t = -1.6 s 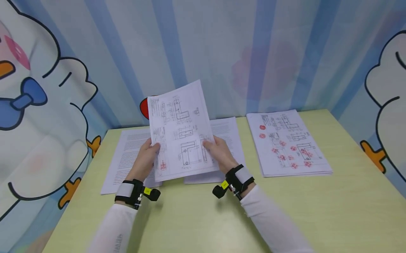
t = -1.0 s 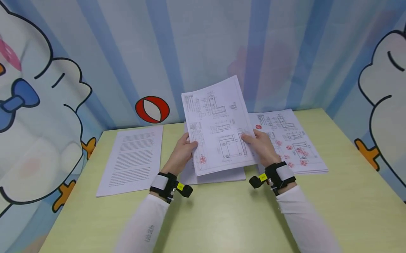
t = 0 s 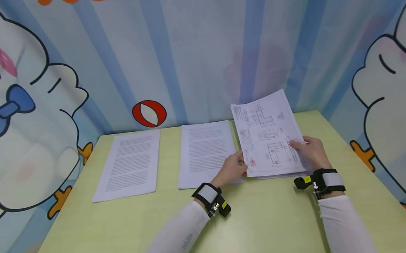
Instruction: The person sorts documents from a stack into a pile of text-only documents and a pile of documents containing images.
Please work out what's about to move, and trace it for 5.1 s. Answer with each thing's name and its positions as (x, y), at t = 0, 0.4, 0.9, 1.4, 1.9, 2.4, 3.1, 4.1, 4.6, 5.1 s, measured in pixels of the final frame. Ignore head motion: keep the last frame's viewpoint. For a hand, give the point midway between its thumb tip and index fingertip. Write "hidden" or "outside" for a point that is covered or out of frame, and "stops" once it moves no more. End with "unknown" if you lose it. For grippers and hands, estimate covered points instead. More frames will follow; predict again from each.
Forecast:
technical drawing document with red stamp: (268, 136) (274, 139) (275, 143) (276, 143) stops
left hand: (244, 155) (249, 157) (252, 160) (254, 160) (229, 145) (197, 146) (151, 148) (117, 164) (120, 166) unknown
right hand: (285, 139) (291, 141) (298, 138) (299, 142) (287, 133) (261, 134) (212, 141) (163, 159) (155, 163) (165, 159)

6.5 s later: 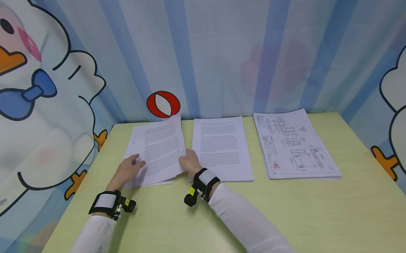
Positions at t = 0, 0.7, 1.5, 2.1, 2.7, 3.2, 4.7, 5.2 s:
text-only document: (156, 150) (173, 136) (218, 143) (222, 148) stops
technical drawing document without stamp: hidden (152, 155) (152, 155) (152, 155) (152, 155) (152, 155) (155, 151) (157, 148)
left hand: (146, 155) (152, 142) (193, 140) (197, 145) (195, 145) (190, 144) (141, 153) (143, 151)
right hand: (182, 155) (201, 142) (242, 144) (244, 153) (241, 161) (240, 154) (171, 153) (178, 148)

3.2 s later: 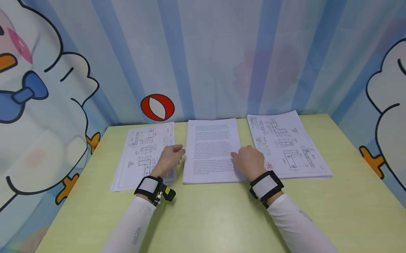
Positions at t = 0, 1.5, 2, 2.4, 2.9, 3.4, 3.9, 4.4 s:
technical drawing document without stamp: (145, 155) (148, 152) (150, 149) (149, 151) (151, 145) (169, 130) (212, 117) (255, 117)
left hand: (185, 145) (135, 155) (137, 153) (139, 155) (136, 153) (151, 141) (187, 130) (226, 135)
right hand: (234, 155) (166, 154) (172, 150) (169, 154) (175, 152) (193, 139) (233, 129) (272, 129)

